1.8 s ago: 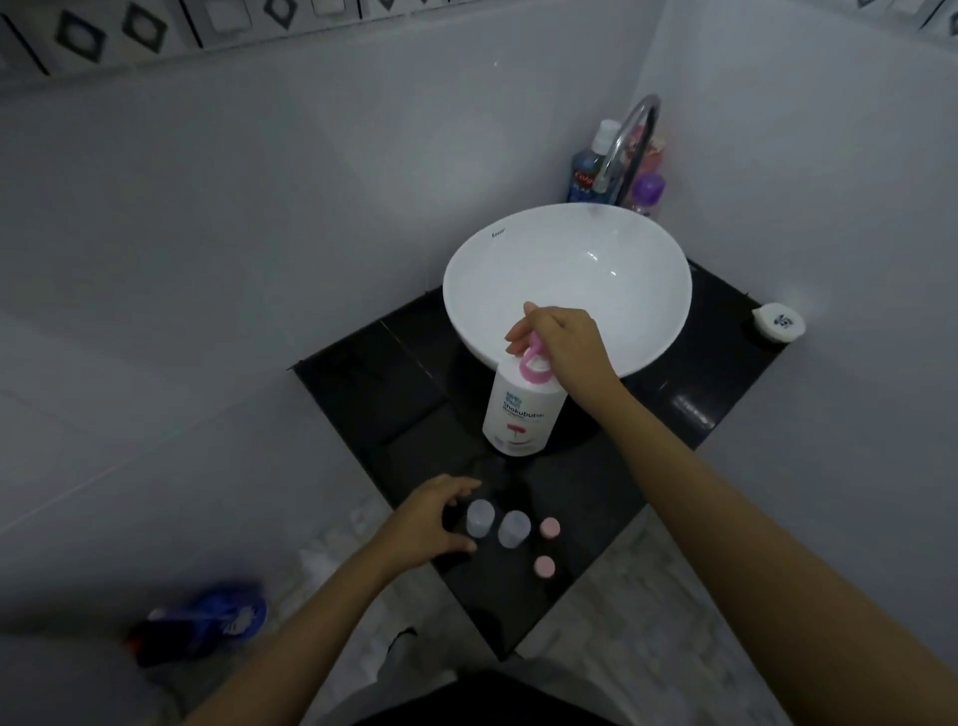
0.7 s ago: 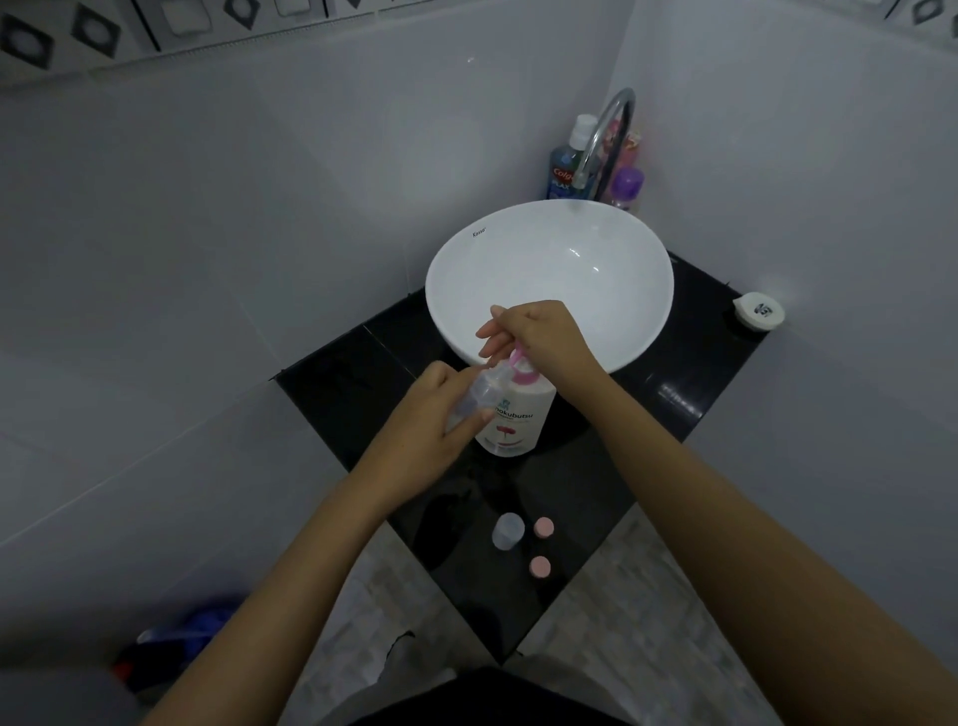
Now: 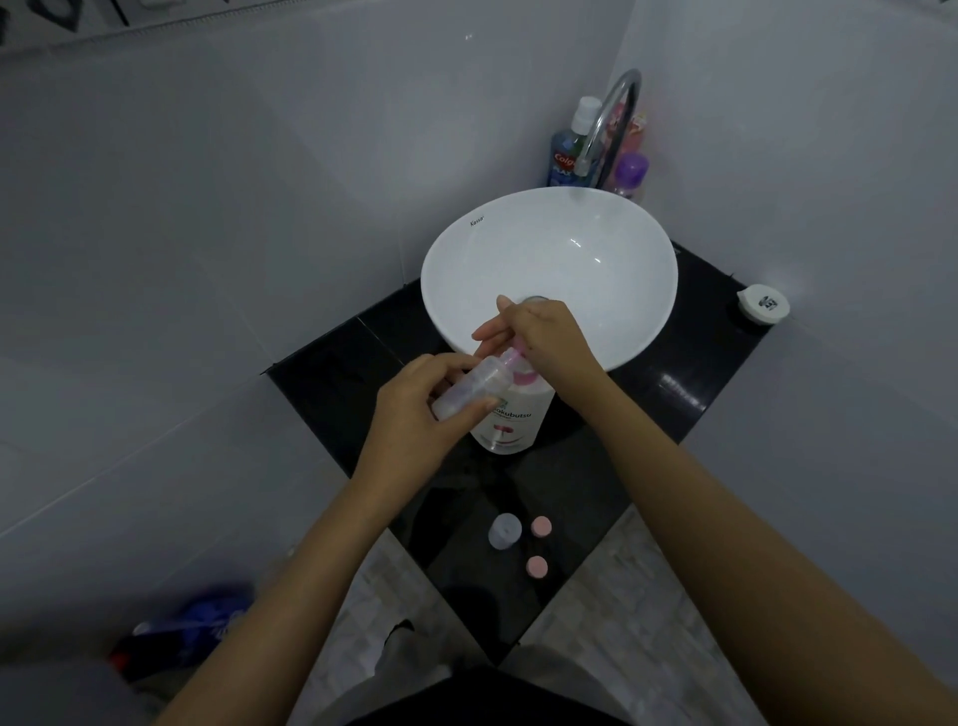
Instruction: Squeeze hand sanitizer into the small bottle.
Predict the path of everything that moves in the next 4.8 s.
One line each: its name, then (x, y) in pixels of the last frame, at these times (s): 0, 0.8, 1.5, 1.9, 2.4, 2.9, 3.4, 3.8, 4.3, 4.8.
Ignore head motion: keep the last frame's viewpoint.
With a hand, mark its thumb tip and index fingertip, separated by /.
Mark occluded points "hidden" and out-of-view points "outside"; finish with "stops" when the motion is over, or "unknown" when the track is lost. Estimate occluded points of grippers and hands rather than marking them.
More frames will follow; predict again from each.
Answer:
small clear plastic bottle: (472, 389) (462, 381) (458, 381) (457, 381) stops
left hand: (496, 393)/(487, 358) (485, 389)/(477, 350) (478, 394)/(468, 356) (479, 392)/(471, 353) stops
right hand: (498, 298)/(477, 339) (501, 306)/(471, 332) (504, 321)/(478, 336) (508, 316)/(476, 337) (510, 309)/(477, 332) (514, 311)/(482, 329) (516, 307)/(483, 324) (514, 305)/(487, 326) (507, 299)/(487, 321) (516, 304)/(489, 323)

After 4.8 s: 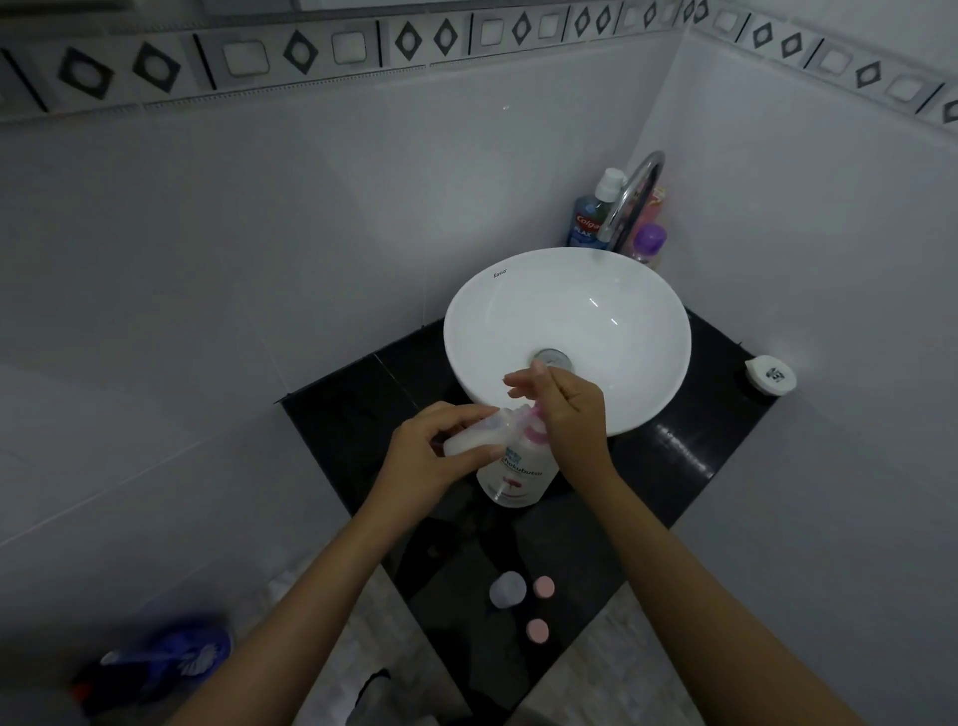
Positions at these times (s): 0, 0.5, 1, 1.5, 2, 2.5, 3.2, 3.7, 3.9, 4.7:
small clear plastic bottle: (482, 434) (483, 433) (484, 430) (489, 439) (474, 486) (456, 573) hidden hidden hidden (458, 581)
small clear plastic bottle: (507, 590) (507, 590) (507, 590) (507, 590) (507, 590) (507, 590) (508, 591) (514, 578) (511, 549) (482, 430)
left hand: (503, 445)/(501, 407) (502, 443)/(501, 407) (500, 443)/(499, 406) (505, 456)/(502, 412) (486, 507)/(485, 472) (458, 598)/(464, 564) (511, 603)/(517, 559) (523, 591)/(516, 561) (516, 561)/(516, 523) (509, 435)/(497, 401)

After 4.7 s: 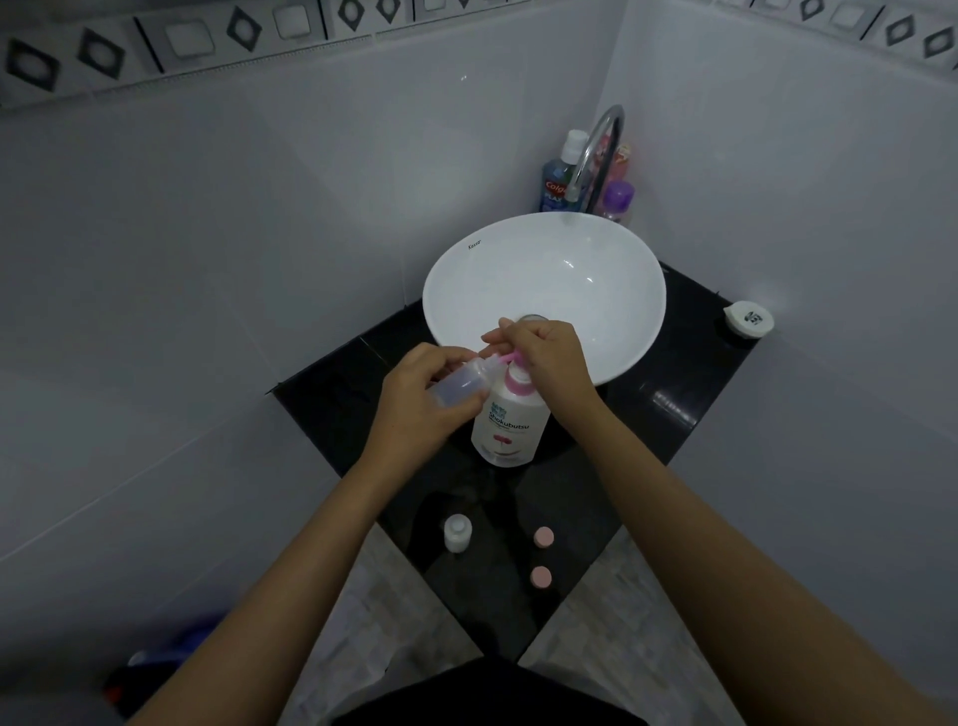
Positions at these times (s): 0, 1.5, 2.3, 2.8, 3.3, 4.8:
right hand: (505, 321)/(488, 338) (518, 322)/(487, 342) (520, 316)/(492, 335) (524, 316)/(497, 333) (523, 313)/(497, 335) (525, 328)/(495, 341)

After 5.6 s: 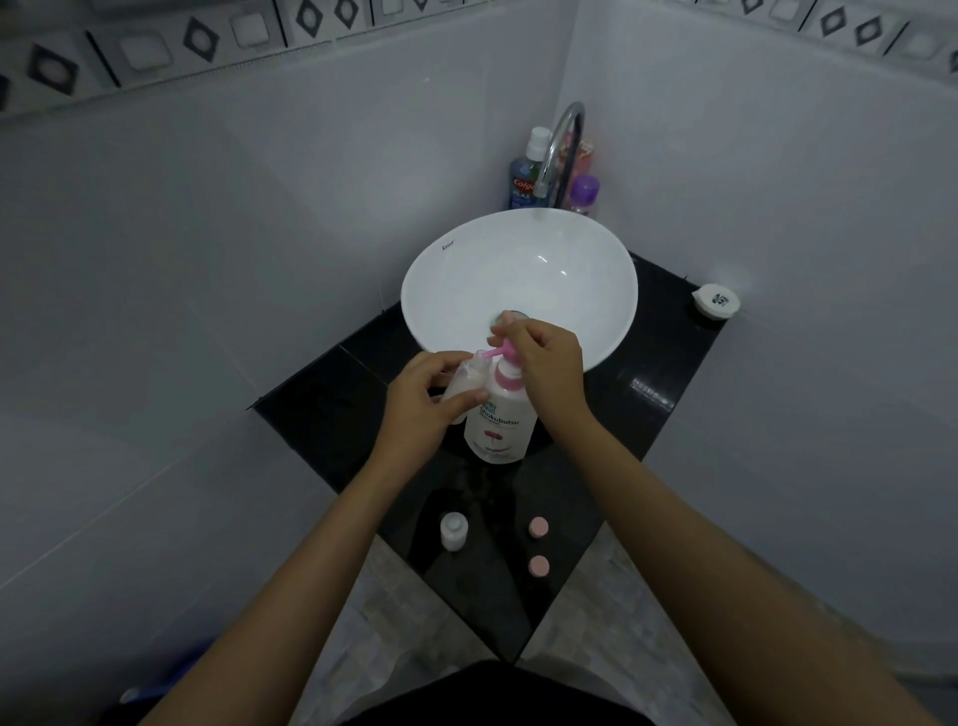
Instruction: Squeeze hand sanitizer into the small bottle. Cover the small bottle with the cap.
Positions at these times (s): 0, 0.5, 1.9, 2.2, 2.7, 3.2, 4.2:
small clear plastic bottle: (465, 385) (454, 374) (483, 495) (481, 482) (486, 483) (491, 471) (497, 468)
small pink cap: (537, 527) (537, 527) (546, 495) (553, 461) (539, 474) (546, 463) (553, 458)
left hand: (485, 391)/(477, 355) (468, 380)/(455, 341) (501, 506)/(491, 463) (496, 487)/(495, 453) (510, 489)/(512, 457) (514, 477)/(515, 446) (523, 470)/(527, 443)
right hand: (510, 317)/(493, 327) (529, 314)/(511, 335) (540, 491)/(543, 488) (551, 467)/(548, 438) (540, 478)/(525, 447) (553, 448)/(545, 461) (557, 466)/(551, 442)

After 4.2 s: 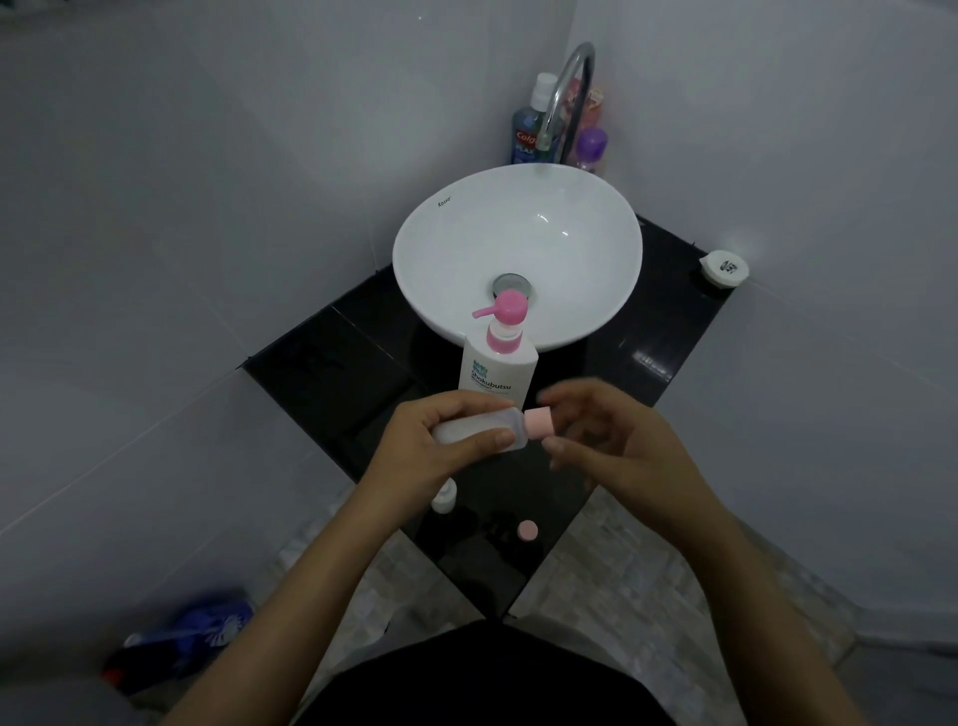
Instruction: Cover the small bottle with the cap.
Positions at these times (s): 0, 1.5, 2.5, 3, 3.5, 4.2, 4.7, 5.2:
small clear plastic bottle: (445, 495) (445, 495) (442, 495) (442, 495) (442, 493) (439, 473) (452, 427) (453, 444)
small clear plastic bottle: (481, 431) (493, 489) (484, 511) (483, 499) stops
small pink cap: (539, 422) (508, 469) (489, 500) (488, 489) stops
small pink cap: (527, 530) (527, 530) (527, 530) (527, 530) (525, 530) (537, 487) (511, 387) (503, 425)
left hand: (509, 434)/(515, 407) (460, 464)/(456, 427) (447, 518)/(446, 468) (443, 520)/(446, 473) (446, 513)/(452, 476) (443, 486)/(445, 449) (455, 425)/(463, 382) (467, 437)/(484, 403)
right hand: (544, 430)/(539, 406) (505, 465)/(500, 447) (497, 500)/(490, 467) (497, 497)/(488, 469) (520, 527)/(529, 497) (533, 483)/(534, 474) (519, 393)/(515, 350) (516, 425)/(500, 390)

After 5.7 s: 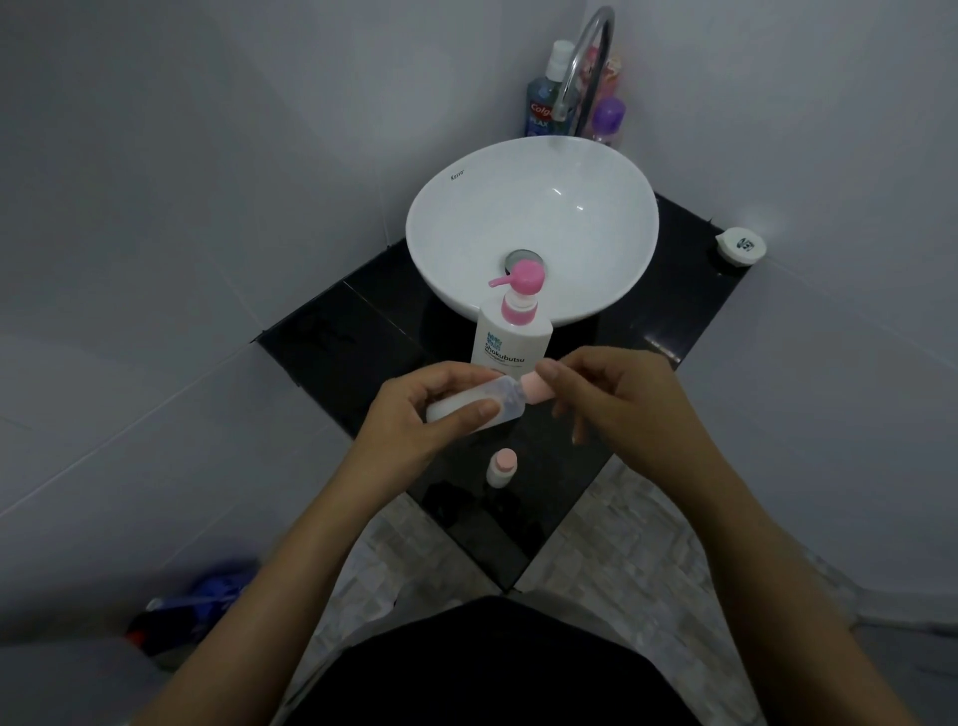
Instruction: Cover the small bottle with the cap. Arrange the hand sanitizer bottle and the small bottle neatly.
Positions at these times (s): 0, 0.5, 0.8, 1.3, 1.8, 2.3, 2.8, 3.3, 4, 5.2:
small clear plastic bottle: (477, 406) (483, 403) (488, 404) (484, 406) (486, 412) (486, 407) (475, 423) (458, 458) stops
small pink cap: (536, 386) (545, 384) (547, 387) (543, 389) (543, 398) (544, 391) (517, 404) (459, 440) (459, 452) (459, 450)
left hand: (493, 400)/(505, 375) (499, 398)/(515, 373) (505, 399)/(519, 376) (502, 402)/(515, 377) (503, 405)/(514, 380) (501, 401)/(514, 382) (504, 439)/(502, 399) (465, 471)/(471, 438) (457, 487)/(464, 448) (486, 347)/(498, 306)
right hand: (545, 365)/(533, 373) (541, 399)/(535, 358) (552, 370)/(540, 367) (539, 394)/(534, 377) (549, 375)/(539, 402) (538, 399)/(526, 382) (510, 407)/(506, 396) (527, 442)/(538, 394) (539, 451)/(550, 406) (526, 356)/(530, 324)

